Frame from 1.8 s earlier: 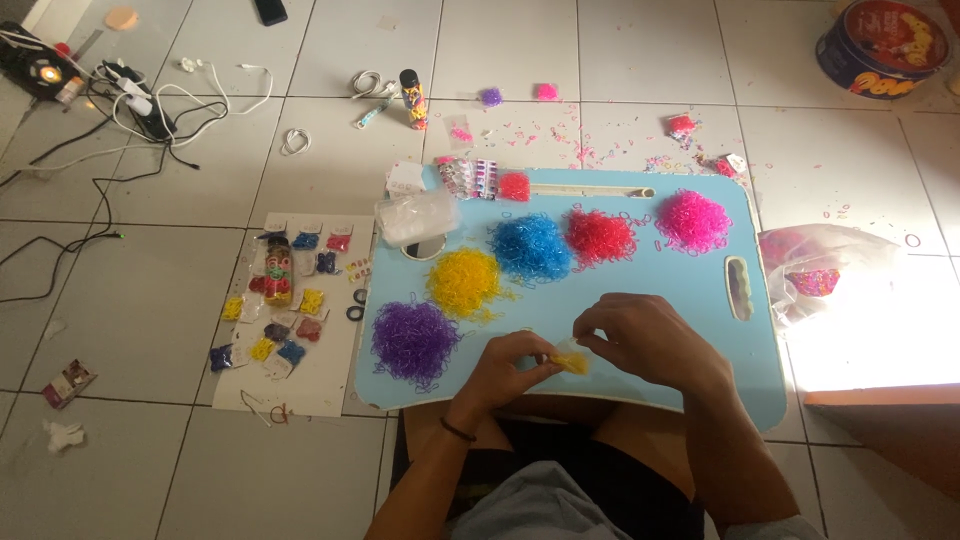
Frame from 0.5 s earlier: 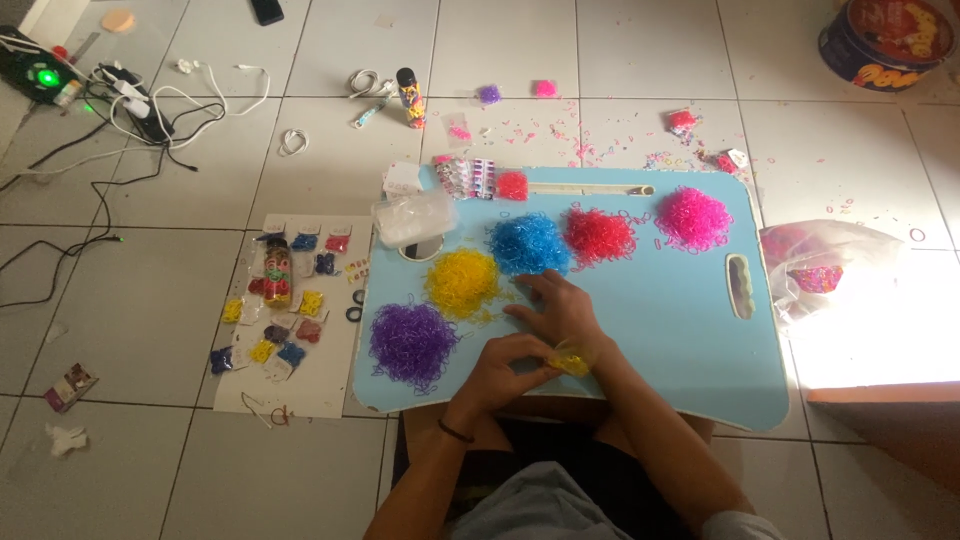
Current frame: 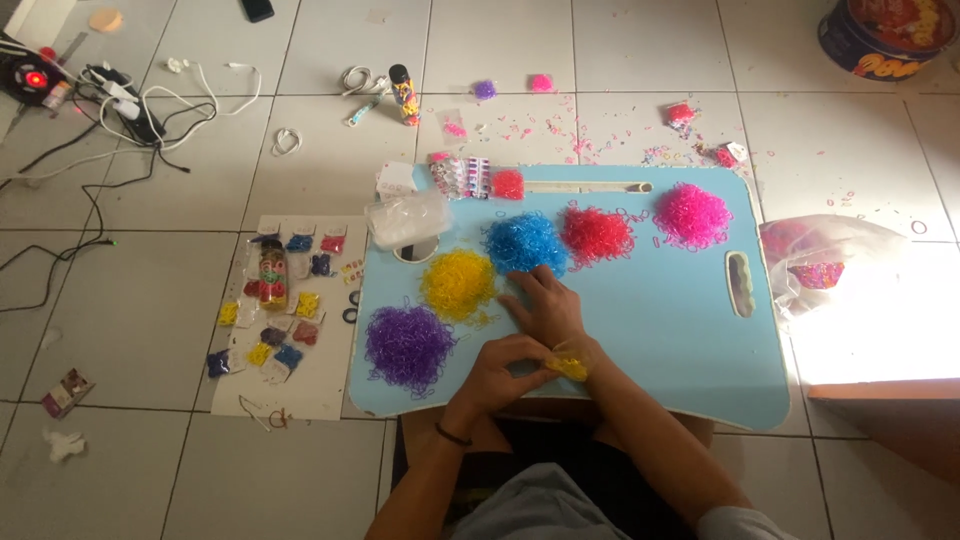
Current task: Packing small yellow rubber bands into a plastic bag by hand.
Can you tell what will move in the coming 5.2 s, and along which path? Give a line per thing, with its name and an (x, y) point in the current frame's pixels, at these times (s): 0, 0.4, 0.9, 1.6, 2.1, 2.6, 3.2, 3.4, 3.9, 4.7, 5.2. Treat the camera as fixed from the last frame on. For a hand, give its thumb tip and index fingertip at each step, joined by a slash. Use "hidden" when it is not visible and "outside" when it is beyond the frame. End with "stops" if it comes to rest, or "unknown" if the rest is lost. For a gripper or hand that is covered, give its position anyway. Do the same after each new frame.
right hand: (501, 296)/(509, 280) (509, 289)/(513, 288) (516, 286)/(516, 286) (520, 286)/(513, 282) (524, 287)/(516, 280) (519, 288)/(514, 282) (522, 286)/(516, 281) (526, 286)/(519, 280) (586, 290)/(580, 279) (584, 323)/(569, 316) (583, 323)/(565, 312)

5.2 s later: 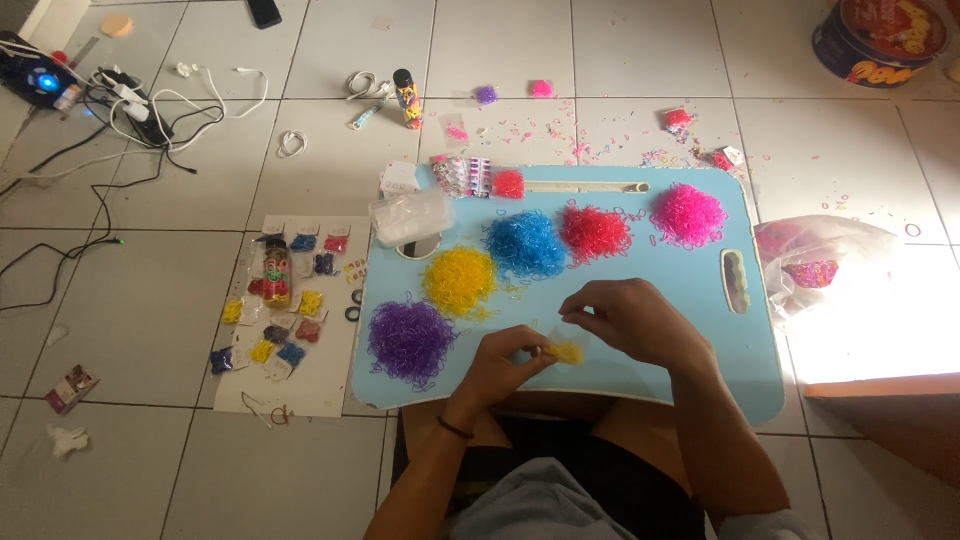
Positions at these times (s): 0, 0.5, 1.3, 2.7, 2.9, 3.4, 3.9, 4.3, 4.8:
right hand: (579, 318)/(562, 308) (573, 319)/(557, 311) (576, 332)/(561, 325) (577, 334)/(562, 325) (578, 333)/(563, 325) (580, 333)/(563, 326) (578, 335)/(565, 329) (574, 331)/(563, 325) (580, 317)/(579, 293)

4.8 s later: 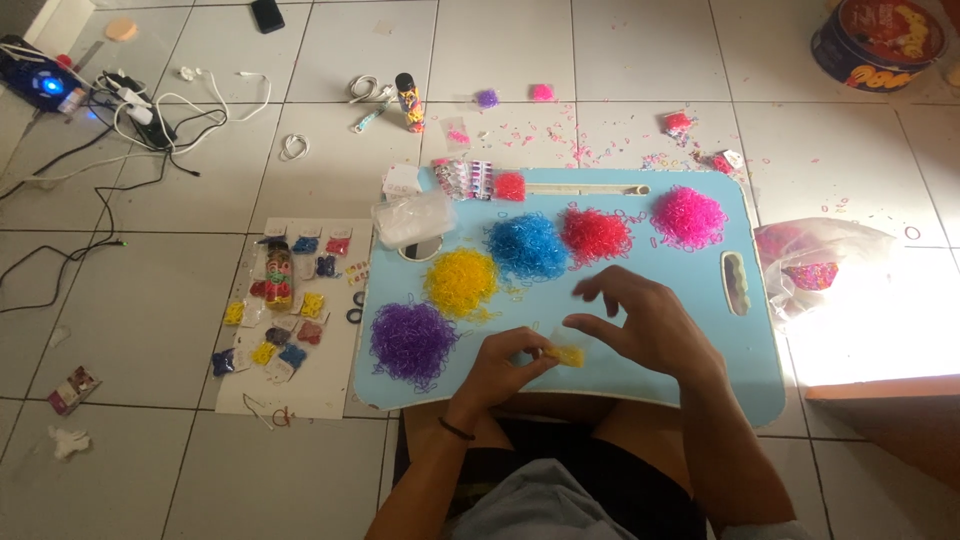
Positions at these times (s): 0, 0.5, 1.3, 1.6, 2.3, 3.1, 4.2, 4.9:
small clear plastic bag of yellow rubber bands: (566, 353) (557, 335) (554, 333) (556, 336) (557, 339) stops
right hand: (580, 320)/(579, 296) (556, 353)/(558, 336) (561, 347)/(566, 348) (561, 351)/(567, 349) stops

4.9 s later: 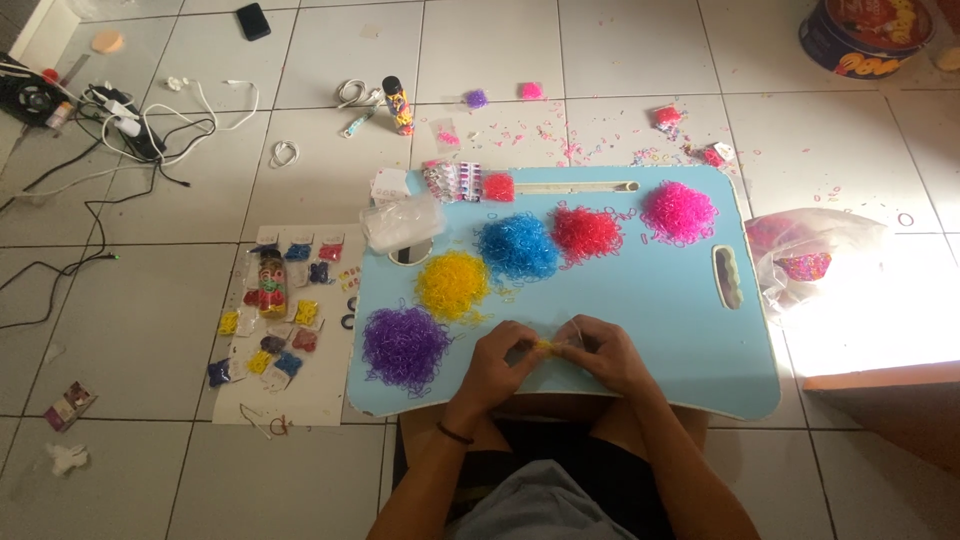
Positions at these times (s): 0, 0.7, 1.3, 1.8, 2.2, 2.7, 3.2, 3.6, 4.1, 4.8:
right hand: (562, 353)/(561, 347) (557, 356)/(559, 343) (557, 357)/(569, 349) (554, 360)/(559, 344) (555, 356)/(557, 344) (554, 354)/(557, 343) (556, 351)/(556, 340) (563, 350)/(561, 339) (561, 324)/(556, 312) (552, 349)/(547, 332)

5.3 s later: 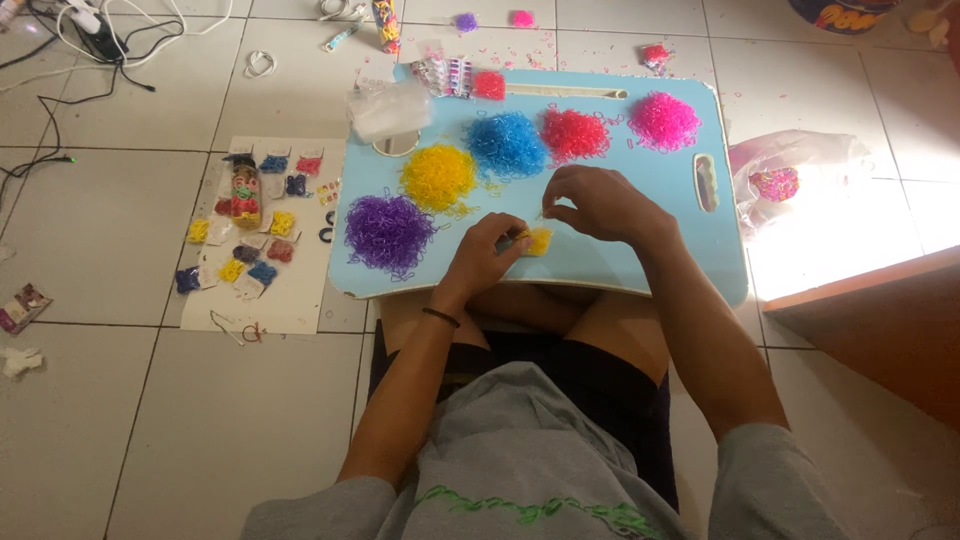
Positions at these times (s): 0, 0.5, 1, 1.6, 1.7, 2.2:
right hand: (554, 215)/(543, 206) (562, 212)/(552, 204) (564, 198)/(550, 190) (574, 195)/(561, 186) (574, 201)/(560, 192) (555, 215)/(555, 217)

